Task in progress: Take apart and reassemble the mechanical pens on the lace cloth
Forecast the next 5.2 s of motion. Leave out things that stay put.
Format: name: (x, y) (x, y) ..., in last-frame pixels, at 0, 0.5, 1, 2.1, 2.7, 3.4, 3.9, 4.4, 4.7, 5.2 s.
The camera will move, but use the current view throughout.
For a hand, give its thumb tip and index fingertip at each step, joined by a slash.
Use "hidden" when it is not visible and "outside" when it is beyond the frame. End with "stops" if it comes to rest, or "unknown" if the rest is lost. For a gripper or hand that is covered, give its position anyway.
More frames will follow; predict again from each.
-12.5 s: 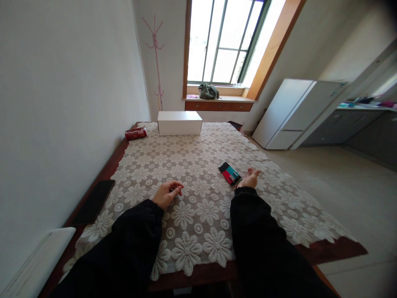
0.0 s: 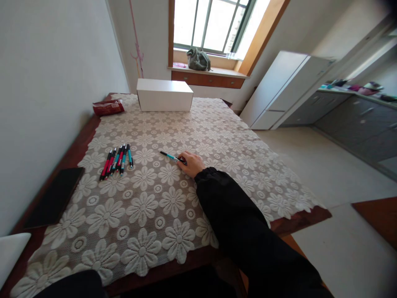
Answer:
teal pen barrel: (173, 158) (177, 156) (178, 164) (178, 171) stops
black pen grip section: (164, 153) (165, 156) (167, 164) (171, 172) (170, 172) stops
right hand: (178, 162)/(178, 160) (184, 156)/(181, 159) (186, 161)/(184, 165) (178, 173)/(179, 172) (177, 174)/(178, 174) stops

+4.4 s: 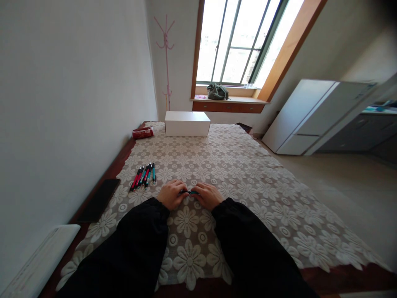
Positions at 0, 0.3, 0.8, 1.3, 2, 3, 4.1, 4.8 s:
teal pen barrel: (194, 193) (194, 192) (194, 193) (196, 188) (200, 184) (196, 189) (197, 187) (203, 185)
black pen grip section: (185, 192) (185, 192) (185, 193) (183, 188) (180, 185) stops
left hand: (188, 195)/(188, 193) (189, 196)/(188, 191) (188, 196)/(188, 192) (184, 191)/(186, 189) (182, 188)/(182, 187) stops
right hand: (192, 195)/(192, 194) (192, 195)/(192, 193) (192, 195)/(192, 193) (196, 192)/(192, 190) (201, 188)/(195, 184) (199, 192)/(190, 192) (198, 191)/(193, 191) (205, 187)/(200, 186)

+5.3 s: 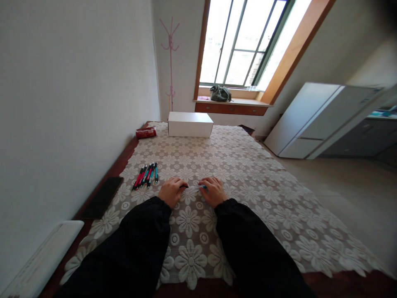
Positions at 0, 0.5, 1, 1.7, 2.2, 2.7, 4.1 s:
black pen grip section: (185, 187) (183, 185) (179, 184) stops
left hand: (185, 189)/(188, 188) (182, 187)/(186, 187) (179, 185)/(182, 184) (183, 187)/(182, 187) (186, 193)/(187, 192) (178, 186)/(180, 183) (182, 190)/(182, 182)
right hand: (201, 188)/(198, 186) (201, 187)/(199, 188) (205, 186)/(202, 186) (209, 183)/(207, 183) (205, 185)/(202, 184) (207, 189)/(204, 186) (202, 194)/(195, 187)

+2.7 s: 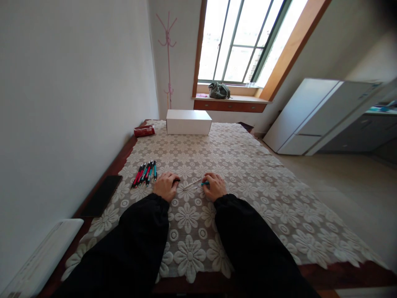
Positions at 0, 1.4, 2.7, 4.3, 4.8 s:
left hand: (177, 183)/(179, 181) (181, 187)/(181, 179) (178, 194)/(177, 171) (170, 193)/(177, 171) (175, 192)/(182, 175)
right hand: (206, 186)/(203, 183) (201, 191)/(194, 184) unknown

